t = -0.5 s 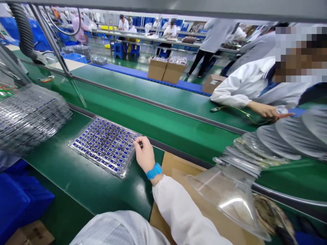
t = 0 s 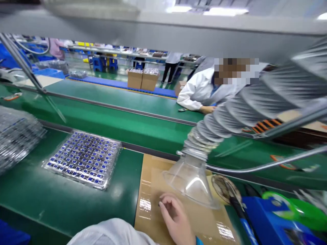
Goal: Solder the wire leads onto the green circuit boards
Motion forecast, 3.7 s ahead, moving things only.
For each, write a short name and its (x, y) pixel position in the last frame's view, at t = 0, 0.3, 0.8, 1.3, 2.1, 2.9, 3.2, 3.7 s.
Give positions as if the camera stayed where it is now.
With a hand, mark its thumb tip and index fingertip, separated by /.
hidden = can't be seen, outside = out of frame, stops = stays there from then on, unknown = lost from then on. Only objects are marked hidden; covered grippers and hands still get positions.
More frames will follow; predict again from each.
small dark electronic component: (159, 203) (173, 206) (174, 213) (173, 207) (171, 207) stops
right hand: (162, 204)/(164, 208) (176, 207)/(176, 211) (177, 210)/(175, 212) (177, 209)/(177, 212) (175, 208)/(172, 212) (173, 206)/(169, 207) (173, 207)/(171, 211) (172, 208)/(172, 216)

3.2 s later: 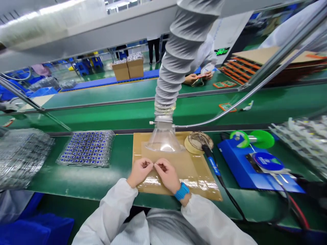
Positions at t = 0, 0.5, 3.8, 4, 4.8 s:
small dark electronic component: (154, 164) (154, 164) hidden hidden (156, 173)

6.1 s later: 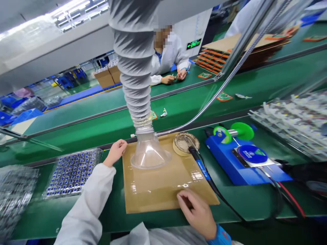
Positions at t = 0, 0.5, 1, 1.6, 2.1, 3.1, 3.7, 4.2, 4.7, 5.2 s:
green circuit board in orange housing with wire leads: (152, 116) (141, 122) (132, 129) (156, 187) (153, 182) (150, 182) (153, 178) stops
blue and black soldering iron: (200, 164) (200, 164) (200, 164) (214, 165) (181, 188) (173, 189) (184, 187) (184, 193) stops

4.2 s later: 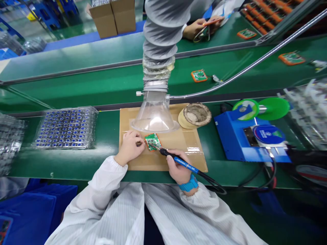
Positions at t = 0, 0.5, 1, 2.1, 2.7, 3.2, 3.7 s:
green circuit board in orange housing with wire leads: (153, 142) (152, 142) (152, 141) (153, 142) (135, 137) (96, 82) (96, 82)
blue and black soldering iron: (177, 159) (177, 159) (175, 160) (195, 152) (195, 153) (192, 149) (186, 149)
left hand: (143, 143)/(143, 147) (143, 143)/(143, 147) (143, 143)/(143, 147) (143, 146)/(142, 147) (128, 131)/(124, 132) (120, 125)/(121, 124) (80, 126)/(83, 123)
right hand: (167, 155)/(167, 153) (166, 154)/(166, 153) (165, 155)/(165, 154) (186, 147)/(185, 145) (185, 146)/(183, 145) (183, 144)/(182, 144) (175, 145)/(176, 143)

